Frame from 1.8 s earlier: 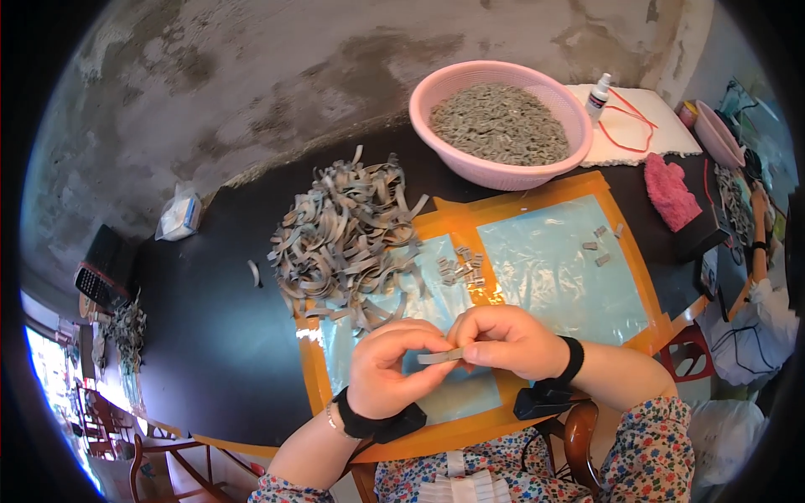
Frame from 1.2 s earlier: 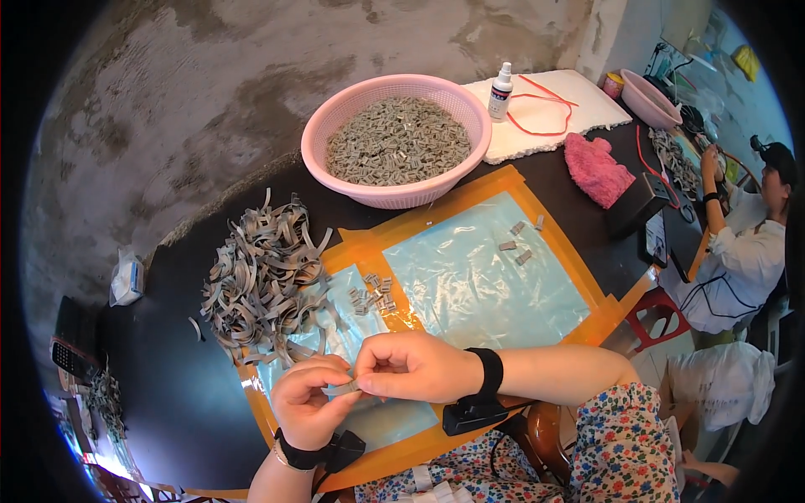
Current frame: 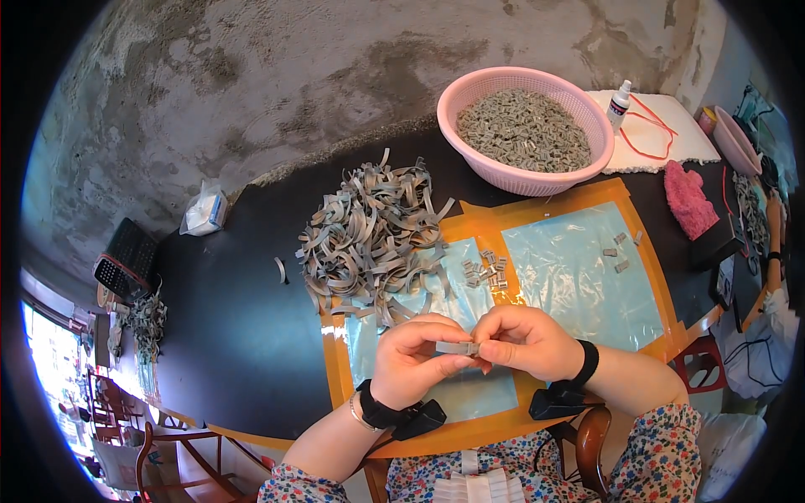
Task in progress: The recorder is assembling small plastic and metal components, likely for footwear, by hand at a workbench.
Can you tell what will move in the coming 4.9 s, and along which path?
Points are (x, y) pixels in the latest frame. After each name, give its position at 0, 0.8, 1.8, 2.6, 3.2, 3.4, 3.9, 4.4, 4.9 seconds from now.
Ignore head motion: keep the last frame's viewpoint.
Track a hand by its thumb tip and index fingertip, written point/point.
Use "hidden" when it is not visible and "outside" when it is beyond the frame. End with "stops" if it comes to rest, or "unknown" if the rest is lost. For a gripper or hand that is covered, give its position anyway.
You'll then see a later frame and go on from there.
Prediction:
grey strap with small buckle: (458, 348) (457, 348) (458, 354) (451, 356) (442, 346) (441, 343) (439, 339) stops
left hand: (465, 364)/(466, 339) (464, 366)/(460, 340) (469, 369)/(465, 347) (468, 373)/(460, 351) (457, 364)/(447, 342) (455, 361)/(442, 337) (452, 357)/(437, 334) stops

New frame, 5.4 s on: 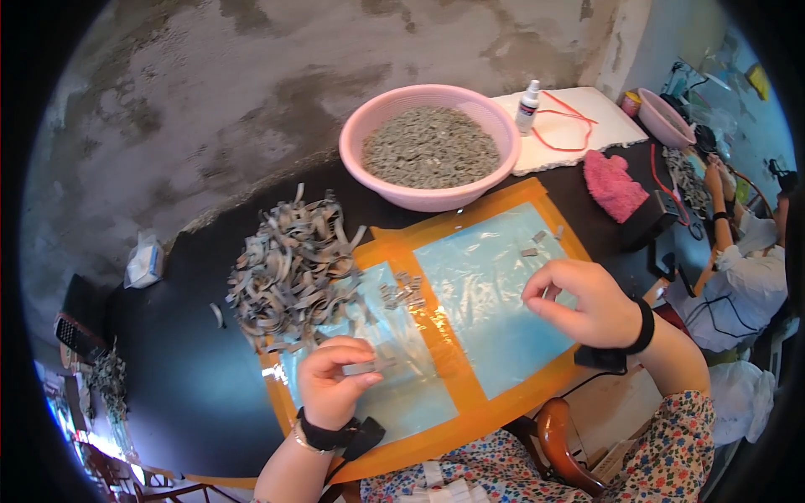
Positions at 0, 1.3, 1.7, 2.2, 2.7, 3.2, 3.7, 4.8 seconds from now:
grey strap with small buckle: (367, 367) (390, 376) (395, 385) (394, 374) (388, 367) (388, 361) (403, 364) (404, 375)
left hand: (384, 380)/(368, 359) (399, 390)/(390, 366) (402, 401)/(400, 373) (398, 391)/(391, 366) (400, 384)/(395, 363) (393, 374)/(391, 350) (390, 358)/(411, 360) (392, 383)/(395, 364)
right hand: (539, 309)/(535, 299) (402, 356)/(390, 337) (402, 385)/(393, 377) (409, 376)/(406, 373) (411, 370)/(411, 363) (408, 359)/(406, 351) (402, 340)/(402, 347) (416, 374)/(417, 370)

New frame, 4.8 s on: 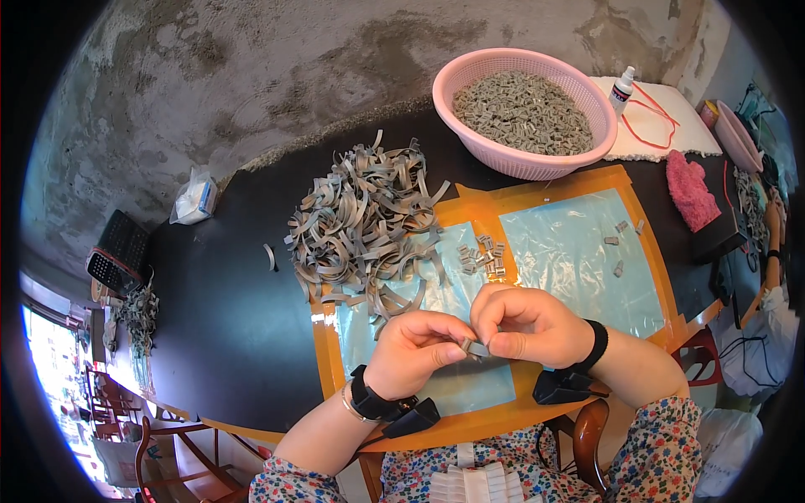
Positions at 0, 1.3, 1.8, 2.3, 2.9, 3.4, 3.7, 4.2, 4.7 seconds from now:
grey strap with small buckle: (474, 348) (471, 343) (474, 335) (460, 329) (464, 327) (470, 338) (472, 344) (473, 354) (472, 338)
left hand: (457, 355)/(465, 335) (464, 355)/(472, 329) (466, 353)/(471, 330) (458, 341)/(455, 321) (456, 338)/(465, 317) (457, 342)/(463, 325) (459, 346)/(462, 329) (463, 353)/(468, 346) (456, 340)/(457, 329)
right hand: (492, 350)/(492, 346) (483, 338)/(466, 329) (485, 332)/(479, 327) (482, 334)/(477, 326) (478, 332)/(481, 325) (480, 339)/(483, 334) (481, 349)/(484, 343) (482, 358)/(486, 350) (483, 336)/(477, 332)

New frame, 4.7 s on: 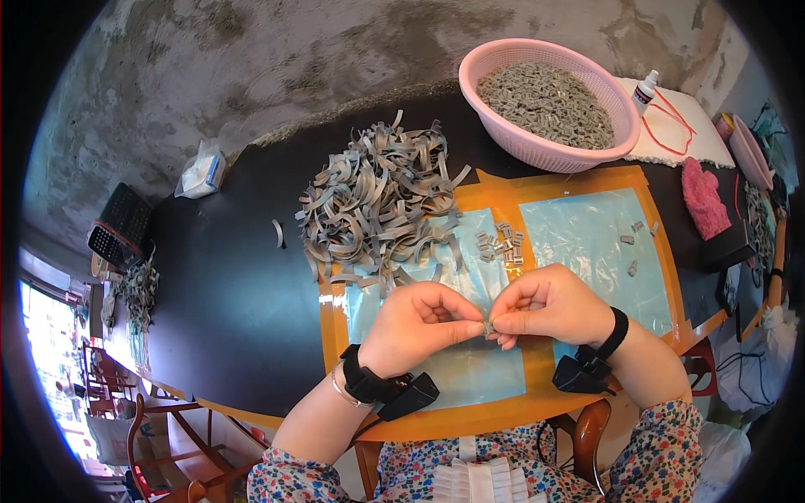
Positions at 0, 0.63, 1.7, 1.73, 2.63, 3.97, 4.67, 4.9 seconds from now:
grey strap with small buckle: (488, 327) (488, 325) (478, 305) (479, 306) (490, 313) (487, 319) (489, 308) (489, 308)
left hand: (472, 328)/(472, 316) (477, 327)/(481, 325) (468, 303)/(466, 297) (468, 305)/(464, 298) (475, 321)/(476, 316) (474, 322)/(477, 320) (462, 315)/(465, 305) (468, 322)/(474, 312)

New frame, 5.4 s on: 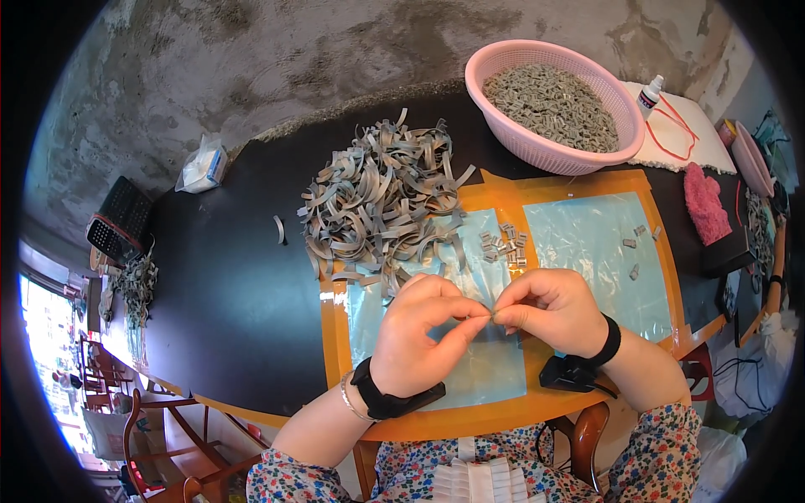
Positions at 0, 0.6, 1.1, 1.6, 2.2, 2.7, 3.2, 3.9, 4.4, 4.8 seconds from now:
grey strap with small buckle: (492, 314) (493, 309) (493, 307) (493, 305) (493, 314) (495, 321) (498, 323) (497, 319) (497, 323) (496, 331)
left hand: (473, 324)/(477, 316) (474, 319)/(476, 312) (475, 315)/(477, 309) (474, 313)/(475, 305) (481, 321)/(477, 316) (480, 326)/(477, 319) (482, 336)/(481, 324) stops
right hand: (499, 319)/(500, 313) (495, 325)/(495, 301) (501, 316)/(503, 302) (502, 314)/(504, 300) (499, 327)/(506, 310) (500, 329)/(506, 315) (507, 333)/(512, 319) (506, 331)/(513, 317) (505, 335)/(510, 322) (502, 340)/(509, 326)

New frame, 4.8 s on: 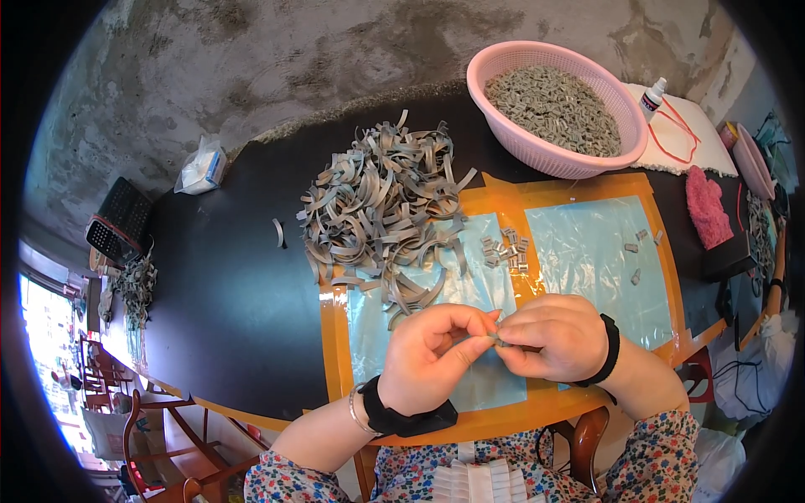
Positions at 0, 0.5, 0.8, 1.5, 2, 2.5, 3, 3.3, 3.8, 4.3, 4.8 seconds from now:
grey strap with small buckle: (497, 338) (499, 343) (504, 332) (501, 336) (502, 333) (503, 332) (729, 307) (746, 314) (767, 323) (780, 328) hidden
left hand: (484, 344)/(486, 336) (482, 344)/(484, 335) (485, 351)/(482, 307) (480, 337)/(482, 327) (480, 340)/(479, 326) (480, 336)/(480, 324) (450, 307)/(458, 299) (443, 302)/(454, 291) (442, 290)/(458, 286) (444, 296)/(455, 294) (446, 298)/(453, 297)
right hand: (503, 346)/(510, 334) (505, 349)/(512, 336) (512, 344)/(513, 326) (506, 347)/(506, 327) (505, 345)/(507, 318) (503, 339)/(498, 318) (698, 312)/(700, 297) (744, 324)/(745, 325) (741, 321)/(744, 322) (707, 343)/(705, 340) (500, 266)/(504, 261)

